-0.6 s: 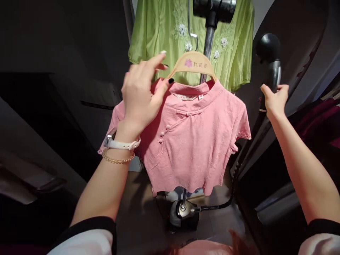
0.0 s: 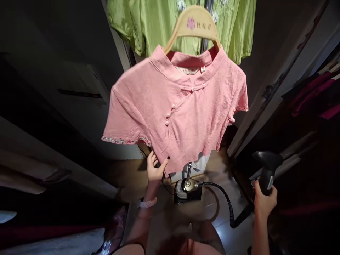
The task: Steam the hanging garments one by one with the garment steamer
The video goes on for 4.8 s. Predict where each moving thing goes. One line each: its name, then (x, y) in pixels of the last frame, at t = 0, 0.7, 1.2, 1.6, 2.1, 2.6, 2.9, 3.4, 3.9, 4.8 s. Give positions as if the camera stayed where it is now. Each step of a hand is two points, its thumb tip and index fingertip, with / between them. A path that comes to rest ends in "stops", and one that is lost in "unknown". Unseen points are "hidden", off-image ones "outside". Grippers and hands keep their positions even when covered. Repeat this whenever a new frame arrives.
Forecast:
pink short-sleeved blouse on a wooden hanger: (183, 113) (172, 112) (165, 114) (163, 109) (169, 115) (172, 110) (174, 108) (168, 103) (168, 96) (163, 101)
black garment steamer head: (267, 166) (244, 195) (205, 191) (188, 167) (162, 136) (189, 137) (170, 137) (143, 143) (137, 133) (141, 142)
left hand: (167, 158)/(155, 150) (151, 191)/(150, 189) (131, 201)/(129, 197) (113, 198)/(112, 194) (125, 181)/(122, 175) unknown
right hand: (257, 180)/(267, 183) (240, 218)/(247, 205) (212, 214)/(217, 198) (192, 190)/(202, 179) (203, 157)/(211, 138) (216, 159)/(223, 142) (205, 155)/(209, 138) (188, 151)/(193, 134) (183, 147)/(188, 131) (182, 150)/(185, 135)

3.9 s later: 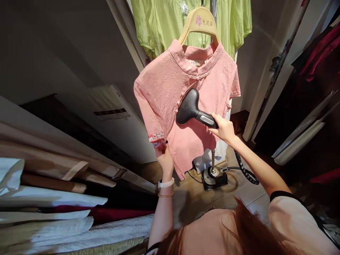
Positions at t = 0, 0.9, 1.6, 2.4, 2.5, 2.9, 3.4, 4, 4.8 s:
pink short-sleeved blouse on a wooden hanger: (189, 89) (185, 94) (184, 102) (197, 99) (198, 98) (206, 95) (207, 89) (200, 89) (195, 92)
black garment steamer head: (192, 109) (190, 116) (196, 135) (229, 146) (231, 145) (229, 137) (226, 102) (208, 107) (205, 109)
left hand: (167, 142)/(161, 140) (163, 145)/(159, 143) (163, 144)/(159, 144) (169, 130)/(167, 131) (170, 131)/(168, 133) (186, 136)/(177, 132) (202, 143)/(193, 136) (195, 155)/(191, 159) (196, 165)/(193, 166)
right hand: (209, 128)/(210, 114) (209, 131)/(208, 118) (211, 148)/(211, 140) (233, 169)/(237, 163) (234, 168)/(237, 162) (231, 159)/(235, 150) (226, 127)/(230, 122) (211, 131)/(216, 124) (207, 135)/(211, 128)

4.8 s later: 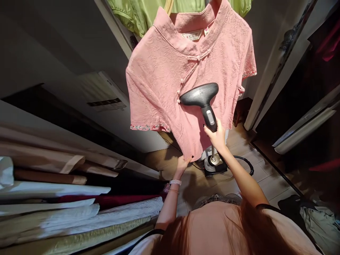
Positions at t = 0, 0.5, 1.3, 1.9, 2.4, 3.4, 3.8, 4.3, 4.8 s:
pink short-sleeved blouse on a wooden hanger: (191, 78) (189, 86) (189, 87) (196, 79) (194, 79) (196, 82) (192, 83) (186, 88) (183, 89)
black garment steamer head: (202, 98) (200, 123) (219, 112) (207, 93) (205, 104) (205, 122) (200, 127) (193, 134) (193, 139)
left hand: (194, 157)/(192, 157) (191, 163)/(189, 165) (189, 142)/(181, 138) (188, 132)/(185, 131) (187, 135)/(185, 133) (185, 137)/(184, 136) (178, 141)/(176, 141) (170, 146)/(167, 149) (168, 149)/(165, 150)
right hand: (205, 127)/(209, 119) (205, 145)/(208, 137) (222, 139)/(227, 130) (214, 121)/(218, 113) (210, 128)/(215, 121) (210, 142)/(213, 135) (206, 147)/(208, 139) (200, 154)/(203, 145) (199, 157)/(202, 149)

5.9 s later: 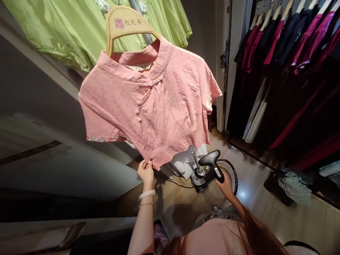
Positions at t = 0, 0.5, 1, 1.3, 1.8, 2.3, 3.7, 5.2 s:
pink short-sleeved blouse on a wooden hanger: (159, 106) (166, 104) (163, 102) (163, 102) (169, 108) (180, 102) (178, 102) (182, 97)
black garment steamer head: (211, 160) (237, 163) (251, 156) (259, 128) (260, 106) (229, 95) (204, 85) (217, 121)
left hand: (152, 160)/(149, 160) (170, 161)/(165, 160) (203, 168)/(203, 165) (208, 143)/(211, 142) (216, 138)/(215, 137) (231, 129)/(229, 130) (230, 138)/(227, 140) (231, 135)/(229, 137)
right hand: (216, 179)/(218, 174) (233, 182)/(238, 181) (242, 173)/(247, 174) (255, 148)/(258, 148) (264, 125)/(268, 124) (253, 107)/(250, 98) (229, 93)/(225, 84) (237, 120)/(231, 115)

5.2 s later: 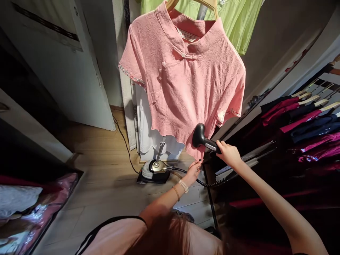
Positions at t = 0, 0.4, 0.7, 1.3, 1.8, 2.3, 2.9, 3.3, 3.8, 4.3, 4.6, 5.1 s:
pink short-sleeved blouse on a wooden hanger: (183, 85) (182, 86) (180, 87) (171, 84) (172, 83) (176, 83) (173, 85) (176, 84) (170, 84) (170, 84) (176, 84) (188, 83)
black garment steamer head: (201, 137) (200, 134) (211, 107) (203, 106) (204, 118) (213, 97) (204, 128) (213, 110) (205, 131) (199, 137) (197, 141) (200, 143)
right hand: (218, 152)/(217, 143) (218, 149)/(216, 140) (228, 127)/(229, 117) (220, 127)/(222, 117) (221, 137)/(221, 127) (227, 123)/(232, 112) (219, 147)/(219, 137) (225, 134)/(229, 124) (218, 151)/(219, 142) (212, 154)/(212, 145) (207, 158)/(208, 149) (213, 157)/(211, 151)

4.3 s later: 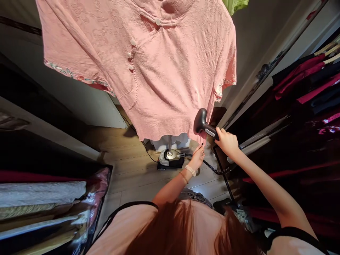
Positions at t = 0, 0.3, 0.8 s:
pink short-sleeved blouse on a wooden hanger: (159, 67) (166, 67) (179, 62)
left hand: (206, 145)/(202, 144) (208, 144)/(204, 144) (213, 145)/(209, 144)

